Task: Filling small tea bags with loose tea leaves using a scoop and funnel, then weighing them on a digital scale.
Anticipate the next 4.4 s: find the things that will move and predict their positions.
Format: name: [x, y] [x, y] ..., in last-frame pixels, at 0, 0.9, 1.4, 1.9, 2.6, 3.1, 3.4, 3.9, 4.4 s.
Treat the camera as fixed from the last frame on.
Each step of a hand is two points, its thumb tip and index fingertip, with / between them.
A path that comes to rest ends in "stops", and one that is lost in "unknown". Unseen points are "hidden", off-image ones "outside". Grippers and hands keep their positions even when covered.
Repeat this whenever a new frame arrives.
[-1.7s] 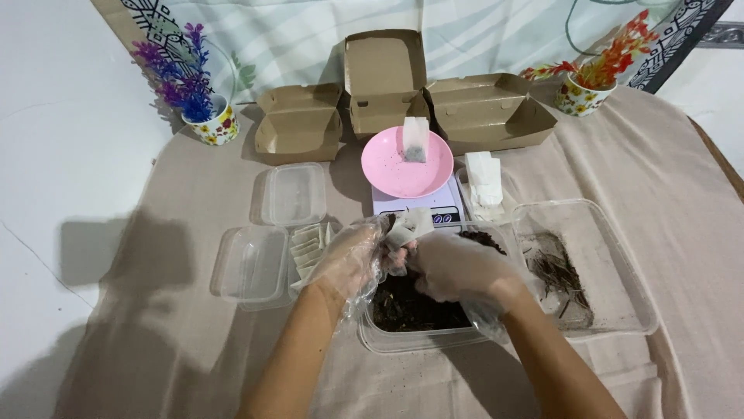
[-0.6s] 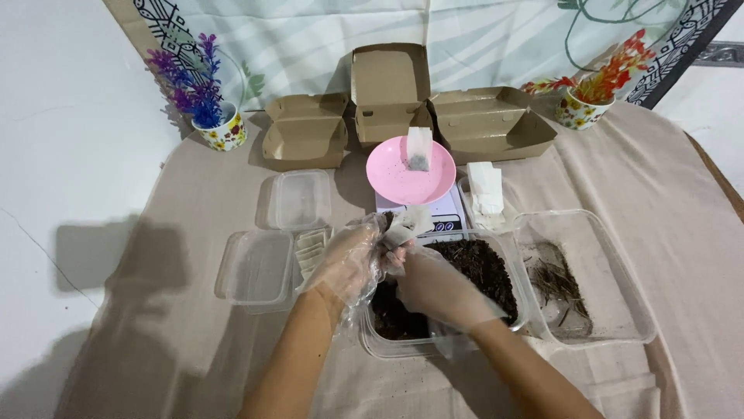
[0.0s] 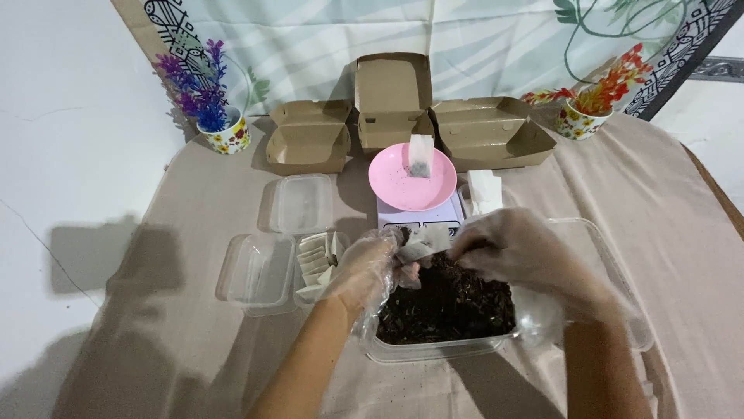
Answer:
white tea bag: [423, 242] [438, 263] [439, 264] [445, 258] [443, 255] [455, 259] [453, 256] [461, 255] [458, 261]
small scoop: [439, 256] [454, 260] [454, 262] [457, 258] hidden hidden hidden hidden hidden
left hand: [400, 237]/[402, 237] [430, 257]/[419, 259] [430, 252]/[416, 259] [425, 256]/[438, 257] [429, 260]/[447, 264] [432, 267]/[446, 249] [434, 264]/[442, 251] [440, 280]/[447, 259] [439, 283]/[452, 262]
right hand: [459, 259]/[451, 259] [463, 246]/[454, 247] [463, 248]/[453, 248] [480, 253]/[470, 249] [467, 272]/[476, 259] [492, 252]/[477, 252] [470, 264]/[466, 259] [493, 242]/[487, 247] [484, 248]/[474, 250]

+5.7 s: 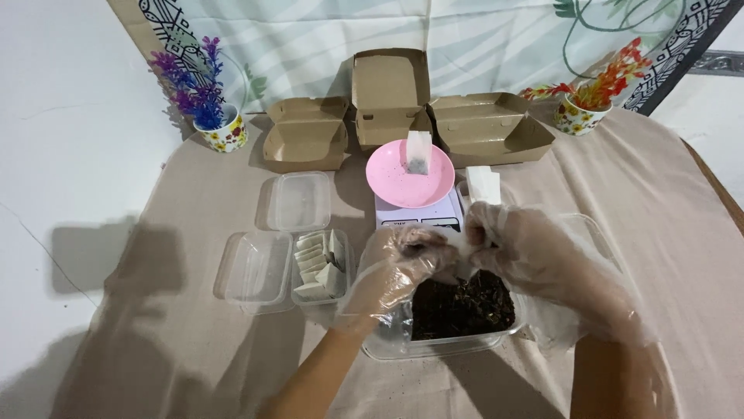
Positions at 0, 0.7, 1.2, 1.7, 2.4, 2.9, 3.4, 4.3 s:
white tea bag: [458, 248] [456, 248] [445, 243] [444, 251] [446, 256] [444, 253] [437, 255] [447, 245]
small scoop: hidden [469, 240] [469, 239] [510, 249] [482, 243] [463, 239] hidden hidden
left hand: [431, 248]/[441, 242] [436, 262]/[452, 266] [434, 250]/[438, 244] [435, 266]/[443, 262] [432, 270]/[430, 274] [423, 265]/[439, 274] [420, 262]/[434, 273] [439, 244]/[446, 237]
right hand: [476, 255]/[481, 251] [485, 241]/[485, 253] [509, 254]/[521, 260] [517, 260]/[526, 260] [458, 254]/[462, 225] [458, 248]/[460, 225] [450, 235]/[459, 229] [455, 219]/[448, 231]

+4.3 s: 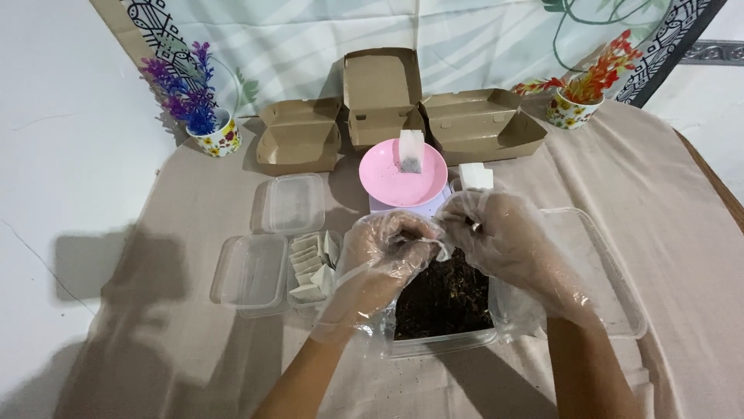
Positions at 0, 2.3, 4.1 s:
white tea bag: [441, 242] [410, 200] [426, 207]
left hand: [432, 241]/[439, 234] [407, 219]/[413, 203] [394, 281]/[386, 215]
right hand: [448, 216]/[442, 228] [439, 230]/[430, 223] [438, 210]/[436, 177]

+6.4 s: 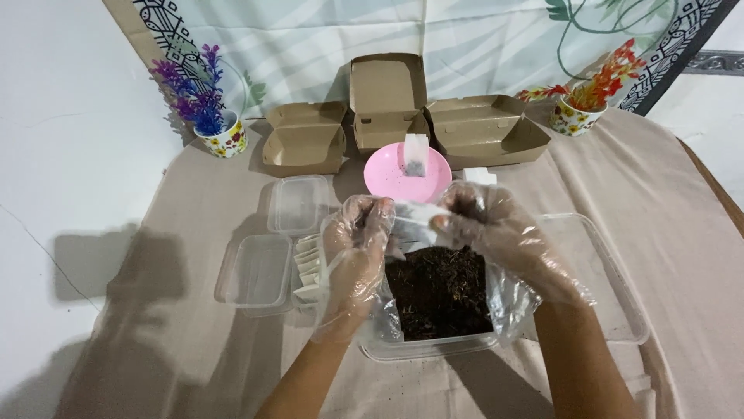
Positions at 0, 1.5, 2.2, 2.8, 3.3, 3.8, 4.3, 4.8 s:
white tea bag: [416, 220] [433, 214] [423, 223] [431, 227] [420, 238] [398, 208] [396, 157] [385, 149]
left hand: [391, 210]/[397, 211] [391, 226]/[418, 215] [423, 212]/[420, 233] [404, 216]/[404, 236] [390, 232]/[403, 242] [373, 202]/[379, 202] [372, 162]/[370, 163] [361, 149]/[358, 154]
right hand: [444, 218]/[444, 225] [449, 236]/[444, 226] [441, 250]/[439, 259] [428, 255]/[432, 273] [452, 269]/[427, 258] [438, 258]/[426, 265] [448, 272]/[429, 271] [447, 272]/[420, 256]

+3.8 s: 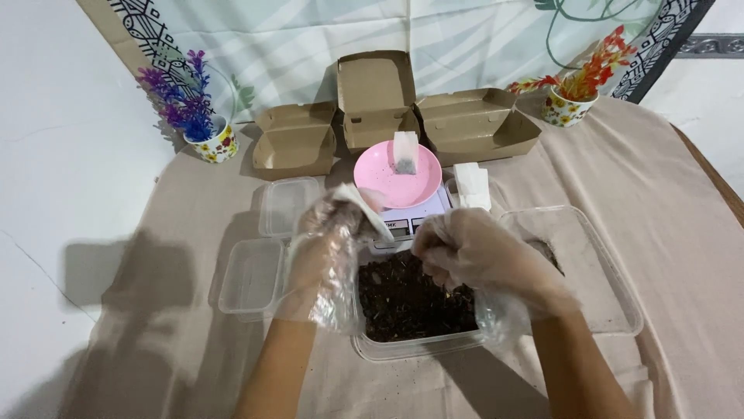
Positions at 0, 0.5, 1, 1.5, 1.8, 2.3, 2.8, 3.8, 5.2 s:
white tea bag: [366, 212] [382, 156] [374, 146] [378, 144] [368, 148] stops
white tea bag: [405, 152] [405, 152] [405, 152] [405, 152] [405, 152] [405, 152] [405, 152] [416, 151] [423, 171]
left hand: [359, 202]/[366, 202] [360, 161]/[359, 163] [353, 148]/[350, 154] [361, 147]/[369, 149] [351, 157]/[353, 155] [356, 170]/[350, 169] [396, 140]/[402, 124] [410, 135]/[420, 128] [428, 193]/[418, 169]
right hand: [427, 257]/[416, 264] [438, 270]/[420, 270] [437, 270]/[410, 255] [414, 272]/[411, 271] [413, 263]/[408, 261] [417, 263]/[413, 240] [419, 263]/[415, 248] [418, 264]/[419, 255] [437, 184]/[434, 183]

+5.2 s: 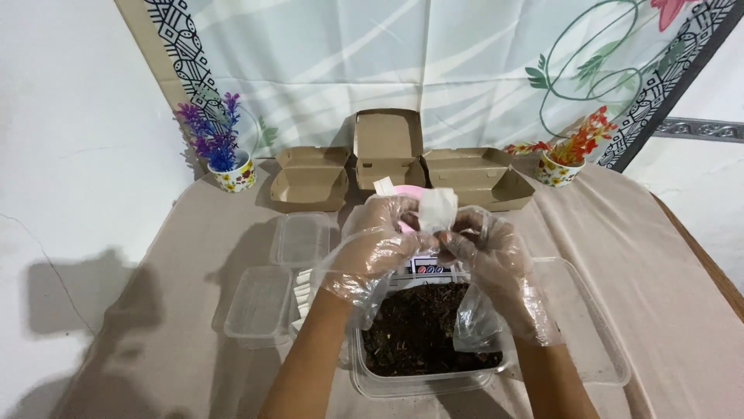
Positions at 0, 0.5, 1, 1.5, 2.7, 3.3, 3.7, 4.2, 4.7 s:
white tea bag: [437, 214] [446, 220] [450, 217] [448, 212] [450, 218] [453, 218] [458, 216] [448, 223] [445, 221]
left hand: [437, 234]/[428, 212] [433, 229]/[433, 226] [444, 222]/[434, 218] [452, 223]/[444, 216] [444, 233]/[445, 222] [437, 225]/[443, 210] [435, 223]/[441, 211] [420, 213]/[426, 218] [425, 219]/[433, 219]
right hand: [444, 227]/[440, 226] [457, 222]/[451, 220] [463, 219]/[472, 215] [481, 208]/[480, 205] [476, 213]/[480, 204] [468, 217]/[477, 205] [471, 216]/[464, 209] [465, 218]/[470, 203] [449, 223]/[466, 203]

